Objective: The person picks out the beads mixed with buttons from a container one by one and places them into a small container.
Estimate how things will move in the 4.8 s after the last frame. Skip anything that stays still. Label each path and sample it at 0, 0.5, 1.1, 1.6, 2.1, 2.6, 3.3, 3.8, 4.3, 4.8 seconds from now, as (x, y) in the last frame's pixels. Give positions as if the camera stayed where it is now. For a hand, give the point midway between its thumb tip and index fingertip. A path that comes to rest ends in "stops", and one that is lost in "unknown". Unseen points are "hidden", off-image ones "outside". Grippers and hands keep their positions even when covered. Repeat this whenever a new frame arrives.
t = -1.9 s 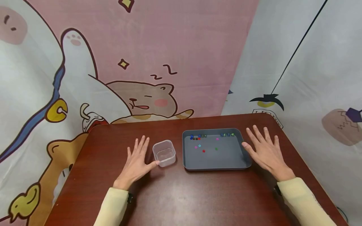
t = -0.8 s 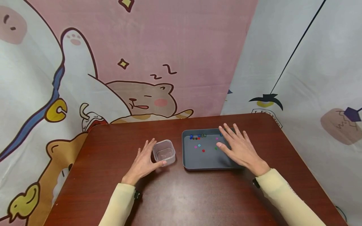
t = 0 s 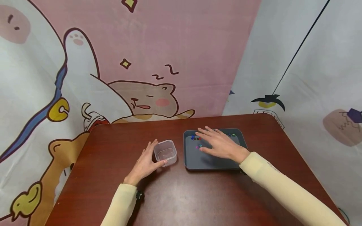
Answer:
blue glass bead: (193, 136) hidden hidden (193, 139) (194, 138) (194, 137) (183, 144) (174, 150) (168, 151) (168, 151)
right hand: (202, 142) (198, 142) (196, 140) (198, 140) (198, 139) (193, 139) (177, 148) (175, 150) (178, 149) (194, 146)

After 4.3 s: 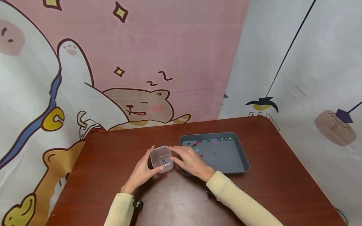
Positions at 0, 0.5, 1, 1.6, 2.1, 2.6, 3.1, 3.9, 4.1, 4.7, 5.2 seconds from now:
right hand: (173, 154) (189, 151) (206, 144) (213, 142) (214, 138) (209, 138) (210, 141) (211, 145) (210, 145) (211, 140) (211, 135)

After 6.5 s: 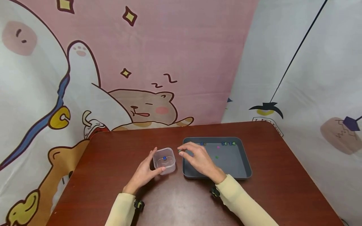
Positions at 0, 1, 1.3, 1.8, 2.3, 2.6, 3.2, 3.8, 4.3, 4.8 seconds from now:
clear green glass bead: (180, 151) (171, 157) (167, 159) stops
right hand: (182, 152) (173, 159) (176, 157) (195, 152) (209, 143) (210, 139) (209, 142) (209, 144) (208, 146) (209, 147)

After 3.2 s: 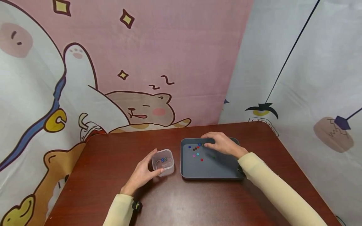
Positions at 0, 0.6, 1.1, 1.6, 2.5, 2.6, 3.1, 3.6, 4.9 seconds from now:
clear yellowish glass bead: (203, 144) (203, 144) (203, 144) (203, 145) (204, 146) (204, 146) (205, 147) (205, 144) (190, 146)
right hand: (207, 142) (206, 145) (206, 146) (206, 148) (208, 148) (208, 148) (207, 148) (208, 145) (193, 147)

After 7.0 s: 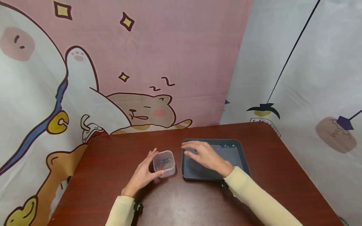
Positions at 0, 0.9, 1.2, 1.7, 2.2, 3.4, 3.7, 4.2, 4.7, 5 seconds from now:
blue glass bead: (201, 146) (201, 146) (201, 146) (201, 146) (201, 147) (201, 148) (201, 144) (198, 142) (188, 146) (181, 151)
right hand: (187, 151) (206, 143) (206, 145) (205, 147) (205, 148) (205, 150) (205, 145) (201, 144) (191, 148) (184, 152)

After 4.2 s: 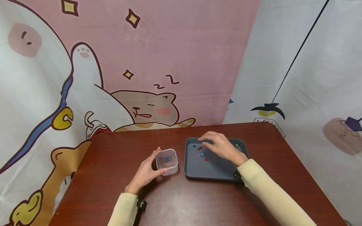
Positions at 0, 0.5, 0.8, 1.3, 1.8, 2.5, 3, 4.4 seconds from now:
blue glass bead: (202, 141) (192, 145) (185, 149) (174, 157) (172, 160) (168, 162) stops
right hand: (204, 143) (195, 147) (187, 150) (178, 158) (176, 162) (198, 154) (223, 144) (229, 146)

